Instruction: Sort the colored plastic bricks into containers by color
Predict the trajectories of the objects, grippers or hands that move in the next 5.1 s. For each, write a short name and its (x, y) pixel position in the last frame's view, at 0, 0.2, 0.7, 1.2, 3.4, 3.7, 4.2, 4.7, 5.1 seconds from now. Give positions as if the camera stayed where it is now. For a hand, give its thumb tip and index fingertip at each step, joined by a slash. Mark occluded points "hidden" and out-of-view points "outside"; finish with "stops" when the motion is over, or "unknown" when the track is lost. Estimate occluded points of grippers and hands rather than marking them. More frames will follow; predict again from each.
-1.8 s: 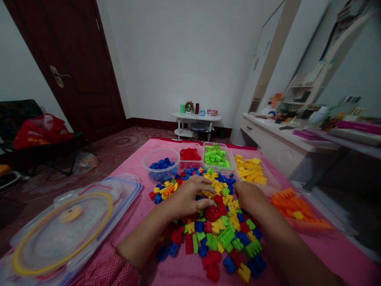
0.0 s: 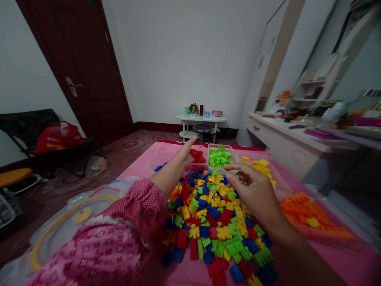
pile of mixed colored bricks: (213, 222) (213, 222) (213, 222) (213, 222) (213, 222) (213, 222) (211, 224) (204, 221) (202, 222)
handful of yellow bricks: hidden hidden (213, 198) (217, 190) (255, 168) hidden hidden hidden hidden
left hand: (197, 138)/(198, 143) (208, 152)/(205, 149) (205, 201)/(210, 198) (208, 195)/(210, 193) (206, 181)/(210, 176) (206, 184)/(210, 180) (205, 186)/(209, 183) (205, 181)/(205, 190) (197, 168)/(204, 173)
right hand: (228, 175)/(225, 171) (227, 180)/(222, 178) (215, 200)/(214, 198) (221, 182)/(222, 180) (253, 156)/(257, 154) (236, 180)/(231, 179) outside/(250, 240) (230, 227)/(230, 201) (197, 199)/(197, 182)

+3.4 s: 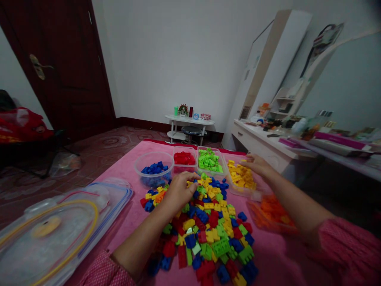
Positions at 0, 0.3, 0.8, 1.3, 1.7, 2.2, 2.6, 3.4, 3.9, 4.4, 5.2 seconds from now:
pile of mixed colored bricks: (204, 224) (204, 224) (200, 226) (193, 223) stops
handful of orange bricks: hidden hidden hidden hidden hidden hidden hidden hidden (179, 193) (188, 184) hidden
left hand: (197, 183)/(201, 178) (197, 186)/(201, 183) (196, 188)/(199, 185) (195, 183)/(195, 192) (189, 170)/(194, 175) (193, 176)/(197, 176) (190, 188)/(197, 185) (171, 198)/(177, 196) (173, 198)/(174, 201) (184, 191)/(180, 195) (197, 185)/(198, 184)
right hand: (240, 160)/(243, 158) (224, 182)/(220, 181) outside/(236, 239) (218, 228)/(219, 202) (187, 202)/(187, 185) (213, 187)/(209, 178) (206, 198)/(202, 191) (200, 193)/(199, 192) (203, 198)/(198, 193) (196, 192)/(193, 183) (266, 189)/(266, 181)

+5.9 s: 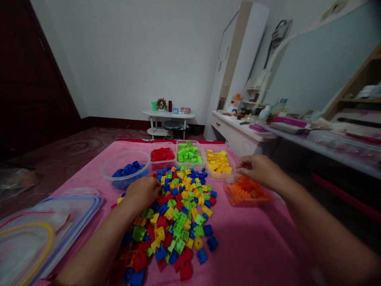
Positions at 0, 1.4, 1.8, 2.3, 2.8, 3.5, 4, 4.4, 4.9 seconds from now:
clear container of orange bricks: (248, 193) (240, 192) (233, 195) (235, 192) stops
handful of yellow bricks: hidden hidden hidden hidden (180, 191) (180, 180) (203, 163) (220, 157) hidden
left hand: (158, 188)/(157, 194) (158, 190)/(159, 192) (156, 188)/(161, 186) (171, 218)/(180, 200) (169, 199)/(171, 192) (173, 182)/(175, 171) (173, 177)/(171, 170) (166, 185)/(167, 181) (159, 204)/(161, 198)
right hand: (240, 170)/(238, 172) (227, 199)/(227, 205) (212, 198)/(216, 195) (194, 196)/(187, 184) (194, 190)/(191, 187) (177, 186)/(174, 175) (196, 169)/(195, 165) (221, 157)/(222, 152) (174, 207)/(171, 193)

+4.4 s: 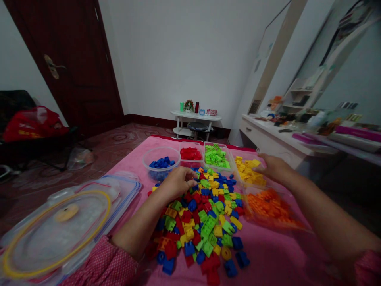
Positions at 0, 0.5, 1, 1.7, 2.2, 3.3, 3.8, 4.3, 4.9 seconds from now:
handful of red bricks: hidden hidden hidden (202, 179) (215, 192) hidden hidden hidden hidden
left hand: (196, 183)/(197, 180) (189, 200)/(191, 196) (195, 198)/(201, 190) (203, 182)/(202, 180) (216, 184)/(216, 172) (197, 186)/(198, 184) (189, 181)/(198, 178) (190, 182)/(198, 181) (193, 188)/(197, 182)
right hand: (256, 166)/(257, 160) (204, 207)/(200, 193) (217, 195)/(206, 184) (213, 176)/(216, 176) (213, 174)/(210, 178) (213, 198)/(214, 192) (217, 192)/(212, 192) (195, 208)/(190, 205) (217, 187)/(212, 185)

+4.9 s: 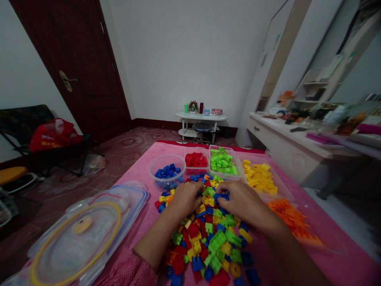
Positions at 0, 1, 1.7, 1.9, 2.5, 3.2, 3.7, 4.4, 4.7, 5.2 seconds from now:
handful of blue bricks: (221, 196) (200, 192) (175, 171) hidden hidden hidden hidden hidden hidden hidden
handful of green bricks: hidden hidden hidden (215, 196) (221, 192) (224, 177) hidden hidden hidden hidden
left hand: (198, 198)/(203, 192) (205, 178)/(208, 184) (180, 171)/(181, 168) (194, 178)/(197, 176) (212, 197)/(216, 186) (204, 183)/(205, 184) (204, 185)/(205, 186) (208, 194)/(209, 192) (204, 209)/(203, 201) (199, 200)/(202, 201)
right hand: (223, 199)/(218, 196) (210, 186)/(207, 179) (217, 201)/(209, 186) (218, 201)/(211, 191) (219, 198)/(220, 196) (222, 181)/(223, 177) (230, 184)/(228, 183) (227, 208)/(225, 204) (226, 214)/(226, 208) (224, 199)/(219, 191)

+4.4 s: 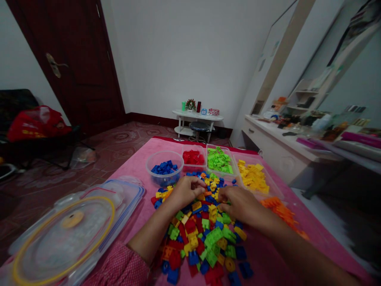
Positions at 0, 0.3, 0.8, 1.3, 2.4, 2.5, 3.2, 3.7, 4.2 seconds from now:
left hand: (205, 191)/(207, 189) (201, 206)/(201, 197) (196, 197)/(199, 197) (214, 192)/(208, 192) (206, 200)/(210, 201) (201, 188)/(204, 190) (185, 182)/(186, 184) (172, 194)/(176, 191) (171, 197)/(179, 194)
right hand: (224, 205)/(221, 201) (222, 211)/(222, 204) (220, 196)/(215, 189) (209, 197)/(204, 187) (222, 211)/(218, 208) (212, 232)/(207, 223) (201, 210)/(196, 209) (197, 213)/(194, 214) (185, 226)/(183, 225)

